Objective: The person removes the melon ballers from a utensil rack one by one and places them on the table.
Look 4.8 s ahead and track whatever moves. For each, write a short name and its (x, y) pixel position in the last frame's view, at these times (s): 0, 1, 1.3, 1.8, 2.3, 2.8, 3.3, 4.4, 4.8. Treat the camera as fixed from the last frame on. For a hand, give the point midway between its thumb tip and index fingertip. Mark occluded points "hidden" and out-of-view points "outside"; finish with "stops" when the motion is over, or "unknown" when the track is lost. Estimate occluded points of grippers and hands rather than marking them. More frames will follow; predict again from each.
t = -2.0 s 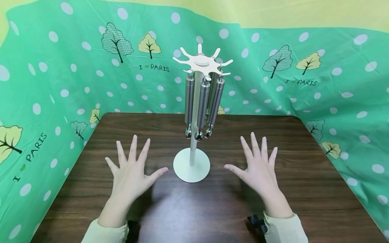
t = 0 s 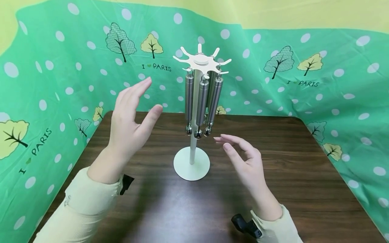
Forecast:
steel melon baller: (189, 105) (189, 105) (189, 105) (189, 105) (192, 110) (192, 114) (220, 121) (226, 140) (225, 150)
left hand: (161, 93) (192, 60) (193, 61) (194, 64) (194, 66) (191, 66) (196, 67) (191, 65) (191, 62)
right hand: (229, 141) (203, 136) (198, 136) (193, 129) (190, 137) (191, 138) (214, 145) (227, 154) (228, 160)

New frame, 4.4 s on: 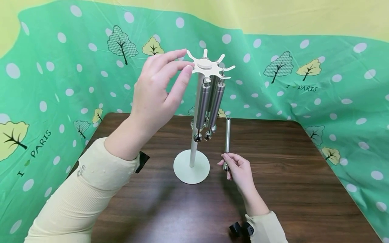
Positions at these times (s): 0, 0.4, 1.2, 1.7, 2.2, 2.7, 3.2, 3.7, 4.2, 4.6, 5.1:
steel melon baller: (227, 143) (225, 153) (223, 160) (222, 162) (222, 162) (221, 162) (221, 163) (221, 162) (224, 164) stops
right hand: (228, 157) (228, 163) (226, 169) (227, 171) (228, 173) (228, 174) (228, 174) (229, 172) (231, 157) (230, 152) (221, 146)

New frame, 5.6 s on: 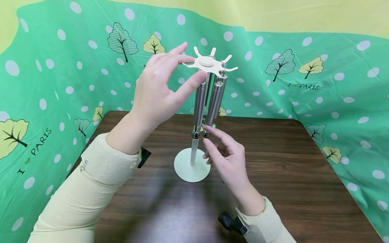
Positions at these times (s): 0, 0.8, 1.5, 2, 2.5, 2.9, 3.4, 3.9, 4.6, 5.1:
steel melon baller: (199, 109) (198, 111) (194, 115) (208, 120) (218, 125) (226, 126) (238, 130) (233, 139) (237, 149) (241, 158)
left hand: (204, 68) (206, 66) (200, 59) (206, 65) (203, 64) (203, 63) stops
right hand: (211, 135) (197, 131) (195, 137) (205, 140) (215, 144) (223, 144) (234, 144) (234, 152) (240, 158) (243, 166)

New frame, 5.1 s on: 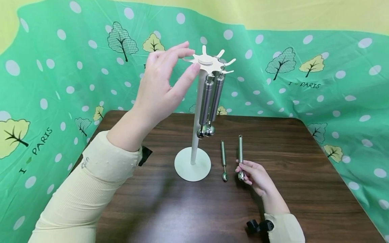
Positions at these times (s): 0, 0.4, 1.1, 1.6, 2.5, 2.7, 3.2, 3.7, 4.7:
steel melon baller: (241, 158) (239, 161) (238, 161) (238, 160) (239, 161) (239, 160) (238, 162) (237, 162) (240, 166)
right hand: (243, 165) (245, 169) (242, 166) (242, 168) (243, 170) (244, 170) (244, 170) (244, 170) (250, 159)

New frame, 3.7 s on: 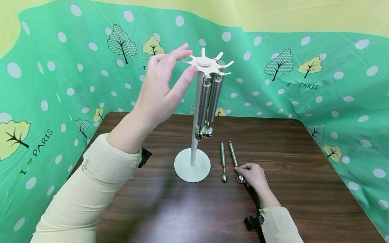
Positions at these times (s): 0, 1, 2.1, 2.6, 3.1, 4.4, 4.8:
steel melon baller: (203, 110) (203, 110) (203, 110) (203, 110) (196, 110) (235, 123) (253, 127)
right hand: (243, 171) (249, 160) (227, 130) (205, 122) (197, 120) (235, 130) (253, 130)

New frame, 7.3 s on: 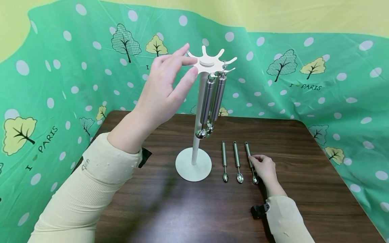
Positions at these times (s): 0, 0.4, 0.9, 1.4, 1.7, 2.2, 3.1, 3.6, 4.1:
left hand: (202, 66) (202, 66) (201, 62) (200, 59) (201, 57) (201, 59) (200, 62) (200, 61) (201, 58)
right hand: (258, 157) (260, 146) (254, 134) (249, 129) (245, 128) (231, 125) (210, 115) (206, 121) (212, 127)

